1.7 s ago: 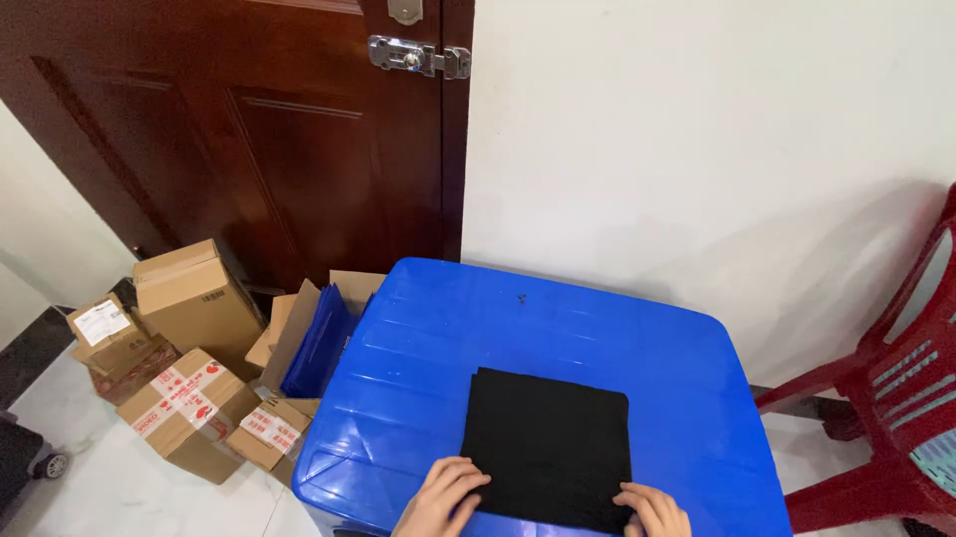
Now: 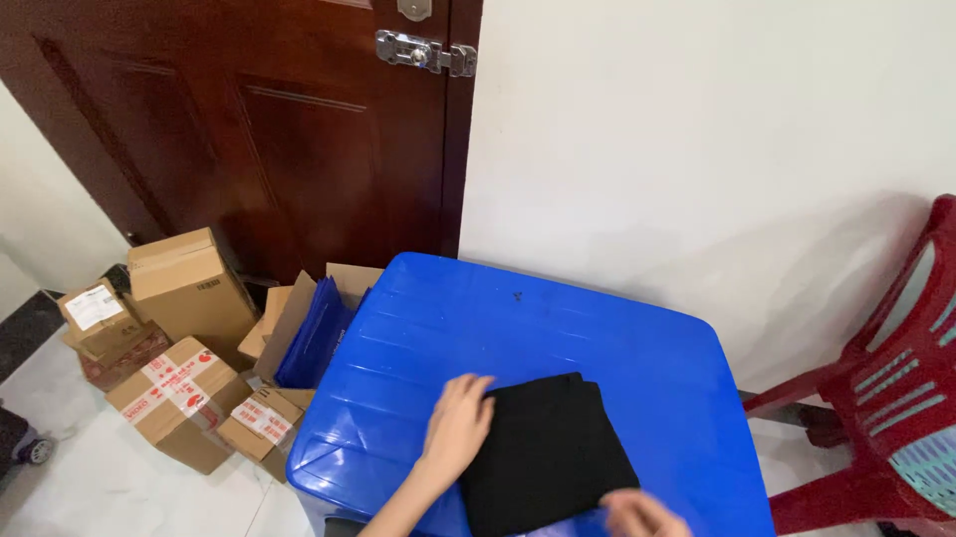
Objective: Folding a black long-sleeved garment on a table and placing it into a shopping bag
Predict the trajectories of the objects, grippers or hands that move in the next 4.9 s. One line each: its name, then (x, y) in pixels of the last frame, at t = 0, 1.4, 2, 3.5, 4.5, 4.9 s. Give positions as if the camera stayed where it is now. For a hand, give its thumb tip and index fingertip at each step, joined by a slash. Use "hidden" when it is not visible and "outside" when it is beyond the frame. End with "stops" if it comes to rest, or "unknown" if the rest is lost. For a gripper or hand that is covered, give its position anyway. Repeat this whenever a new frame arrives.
black long-sleeved garment: (544, 452) (523, 426) stops
left hand: (489, 401)/(492, 379) (448, 382)/(442, 373) (523, 454)/(497, 405) (525, 427)/(507, 387) (492, 418)/(462, 382) (496, 421)/(468, 380)
right hand: (618, 503)/(604, 504) (582, 371)/(585, 364) (528, 432)/(540, 393) (528, 408)/(536, 368) (499, 392)/(494, 388) (488, 384)/(490, 379)

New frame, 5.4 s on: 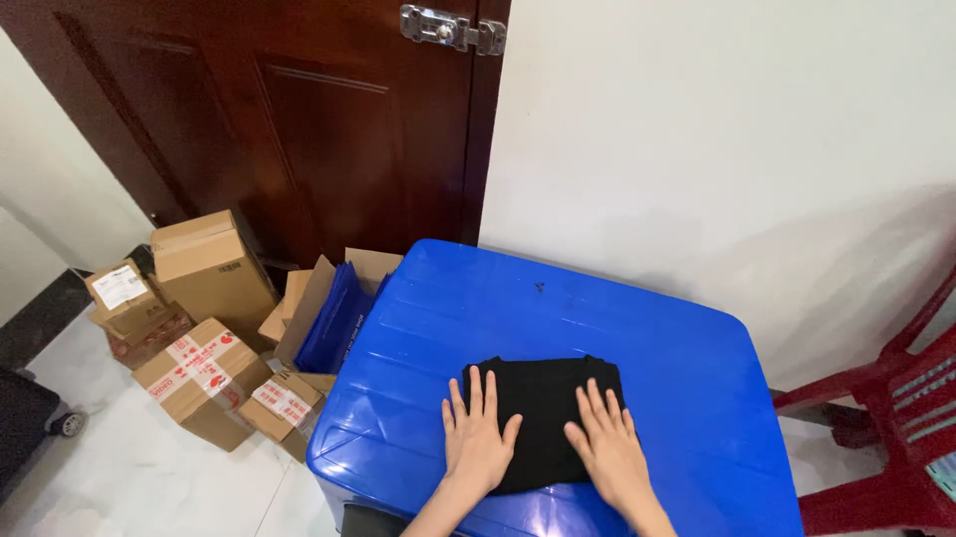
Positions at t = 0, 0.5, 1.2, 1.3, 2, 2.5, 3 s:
left hand: (518, 416)/(488, 374) (550, 436)/(527, 388) (551, 434)/(525, 386) (538, 419)/(511, 374) (534, 418)/(497, 369) (513, 416)/(488, 371) (509, 416)/(486, 371)
right hand: (567, 428)/(578, 389) (569, 403)/(584, 365) (585, 418)/(596, 382) (576, 416)/(592, 381) (537, 394)/(538, 359) (508, 399)/(502, 364) (512, 366)/(506, 354)

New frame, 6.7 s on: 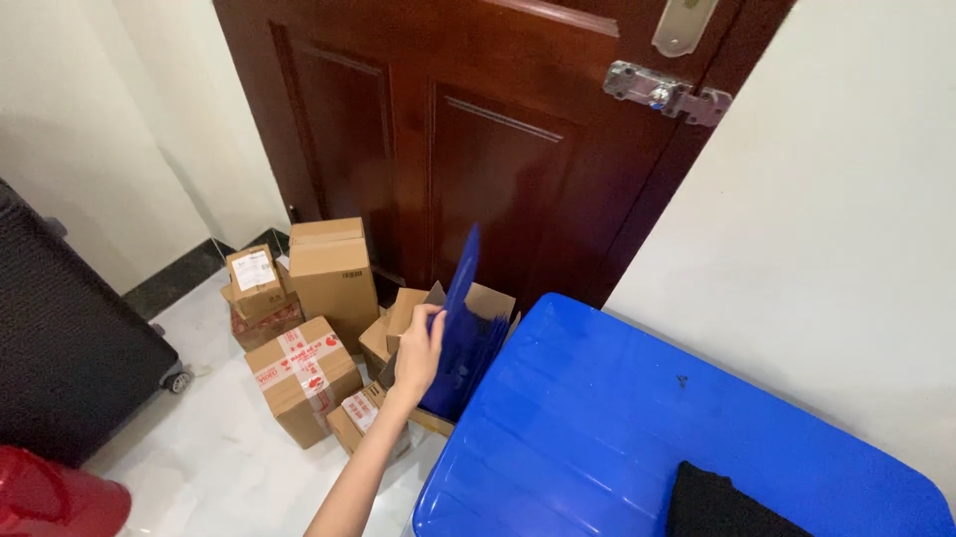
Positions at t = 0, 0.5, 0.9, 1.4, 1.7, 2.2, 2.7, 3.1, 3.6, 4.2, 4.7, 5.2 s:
black long-sleeved garment: (724, 512) (724, 512) (724, 512) (724, 512) (724, 512) outside outside outside outside outside outside outside
blue shopping bag with white logo: (456, 306) (587, 324) (569, 437) (528, 467) (538, 478) (538, 478) (538, 478) (538, 478) (538, 478) (538, 478) (538, 478) (543, 465)
left hand: (441, 316)/(438, 313) (477, 308)/(469, 300) (450, 319)/(444, 317) (447, 364)/(434, 351) (546, 441)/(550, 419) outside outside outside outside outside outside outside

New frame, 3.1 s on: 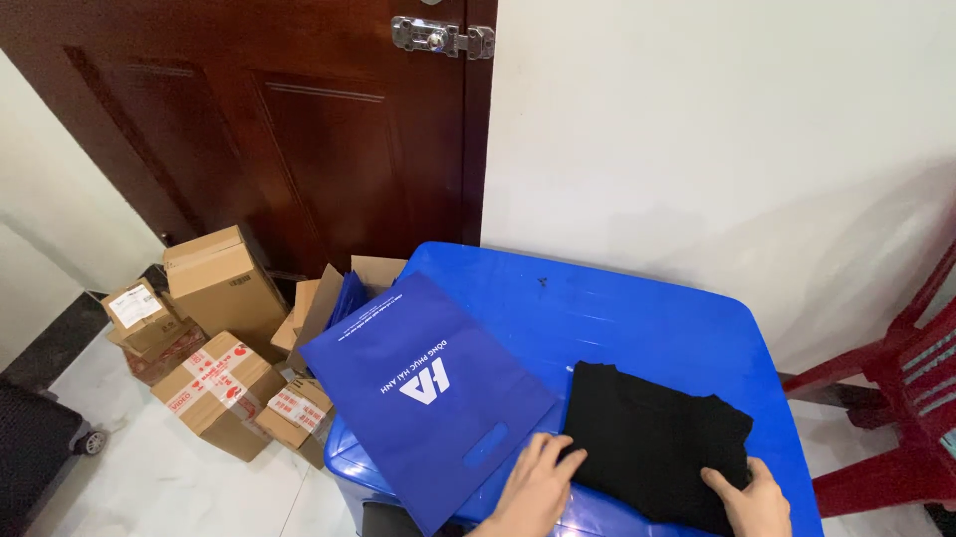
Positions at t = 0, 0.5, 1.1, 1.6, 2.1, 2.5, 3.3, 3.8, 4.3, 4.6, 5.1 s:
black long-sleeved garment: (654, 445) (652, 446) (651, 455) (655, 450) (666, 440) (654, 444) (594, 487) (610, 492) (608, 492) (614, 510) (616, 506)
blue shopping bag with white logo: (426, 391) (426, 391) (426, 391) (426, 391) (426, 379) (426, 380) (433, 393) (466, 403) (473, 404) (481, 395) (495, 394)
left hand: (561, 479)/(582, 449) (641, 519)/(654, 482) (632, 492)/(645, 466) (602, 500)/(619, 486) (489, 464)/(483, 447) (493, 464)/(485, 453) (499, 426)/(491, 436) (545, 457)/(556, 433) (537, 461)/(567, 429) (557, 475)/(587, 459) (524, 497)/(570, 452)
right hand: (707, 472)/(734, 480) (651, 396)/(655, 378) (649, 449)/(646, 431) (652, 484)/(643, 442) (688, 433)/(667, 401) (670, 437)/(654, 412) (601, 478)/(586, 452) (608, 467)/(594, 440) (612, 472)/(601, 441) (598, 467)/(594, 439) (614, 461)/(612, 443)

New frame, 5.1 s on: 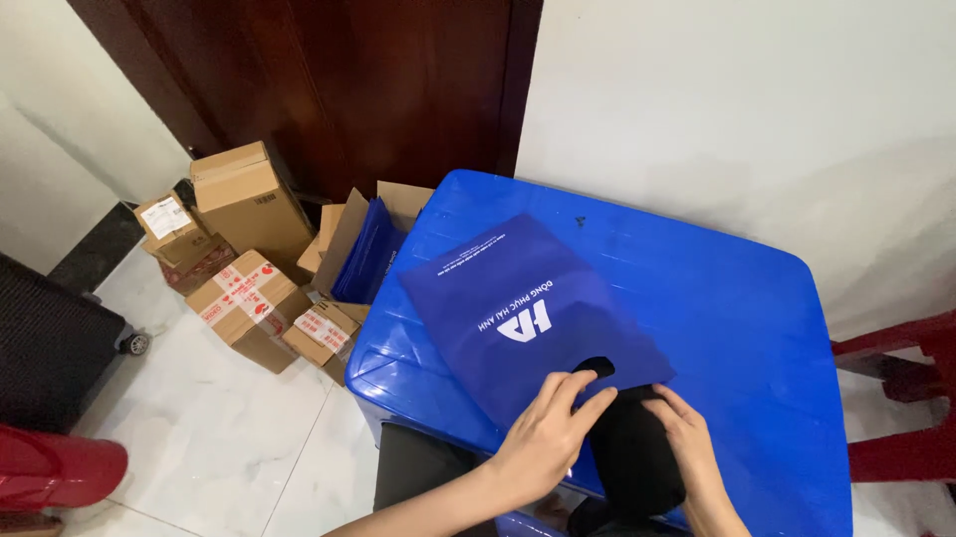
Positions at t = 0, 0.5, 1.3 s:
black long-sleeved garment: (635, 445) (626, 469) (594, 477)
blue shopping bag with white logo: (530, 324) (522, 332) (484, 344)
left hand: (553, 426)/(607, 387) (622, 435)/(658, 429) (605, 383)/(608, 377)
right hand: (646, 403)/(644, 385) (631, 412)/(627, 401) (595, 408)/(587, 400)

